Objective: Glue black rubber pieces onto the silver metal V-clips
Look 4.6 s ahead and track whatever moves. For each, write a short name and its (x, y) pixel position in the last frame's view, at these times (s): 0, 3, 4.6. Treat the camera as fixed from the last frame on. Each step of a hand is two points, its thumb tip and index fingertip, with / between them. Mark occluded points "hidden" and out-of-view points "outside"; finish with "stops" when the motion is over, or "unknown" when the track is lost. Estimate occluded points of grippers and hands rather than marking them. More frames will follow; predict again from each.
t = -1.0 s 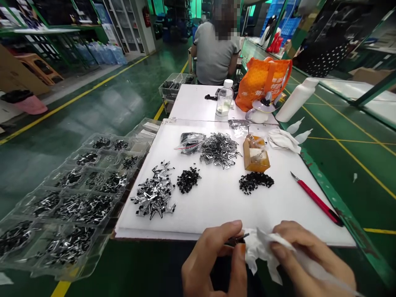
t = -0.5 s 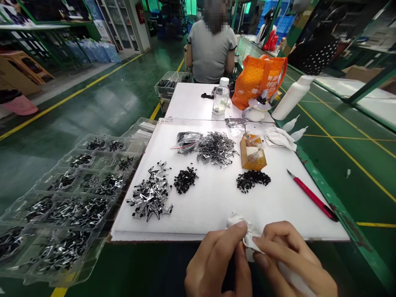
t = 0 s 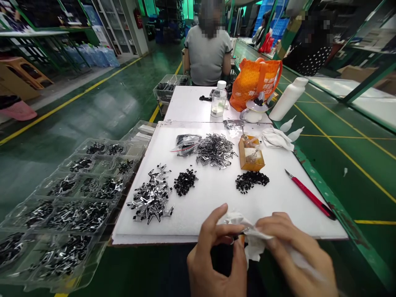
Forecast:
crumpled white wiping cloth: (249, 233) (295, 195) (287, 188)
small glue bottle with long nozzle: (302, 261) (287, 233) hidden
silver metal V-clip: (238, 237) (252, 240) hidden
left hand: (234, 232)/(224, 209) (270, 242)/(253, 222) unknown
right hand: (265, 233)/(259, 237) (260, 224)/(257, 234) (296, 186)/(285, 181)

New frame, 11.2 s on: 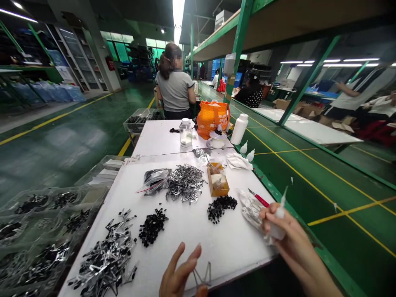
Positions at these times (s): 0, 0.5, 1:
small glue bottle with long nozzle: (278, 224) (228, 275) (233, 274)
right hand: (265, 212)/(265, 212) (210, 265)/(206, 268) (236, 242)/(223, 232)

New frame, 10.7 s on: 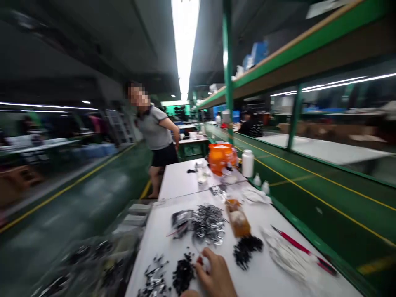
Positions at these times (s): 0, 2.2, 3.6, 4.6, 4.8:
small glue bottle with long nozzle: (205, 264) outside outside outside outside
right hand: (190, 261)/(195, 265) outside outside outside outside

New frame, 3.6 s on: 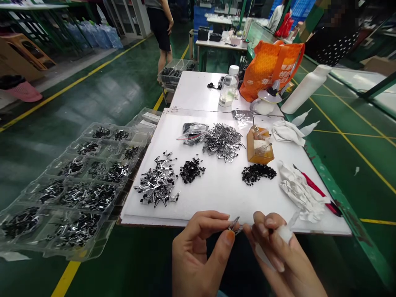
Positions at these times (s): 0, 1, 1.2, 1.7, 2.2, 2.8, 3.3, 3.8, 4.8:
small glue bottle with long nozzle: (280, 238) (284, 237) (285, 237) (284, 234) (281, 243) (283, 241) (284, 240) (285, 240) (298, 175)
silver metal V-clip: (235, 226) (245, 226) (246, 226) (246, 224) (251, 229) (254, 230) (256, 230) (256, 231) (239, 223)
small black rubber piece: hidden (269, 224) (269, 226) (268, 224) (254, 234) (255, 235) (256, 234) (256, 234) (236, 219)
left hand: (236, 227)/(231, 229) (242, 228)/(242, 229) (243, 229)/(243, 230) (242, 227)/(244, 229) (247, 231)/(248, 230) (253, 234)/(254, 233) (254, 234)/(258, 232) (263, 238)/(258, 233) (232, 217)/(234, 221)
right hand: (270, 231)/(266, 229) (265, 228)/(267, 224) (267, 227)/(270, 228) (268, 220)/(268, 224) (251, 234)/(255, 237) (253, 233)/(256, 239) (253, 231)/(257, 236) (253, 232)/(260, 236) (295, 152)/(283, 148)

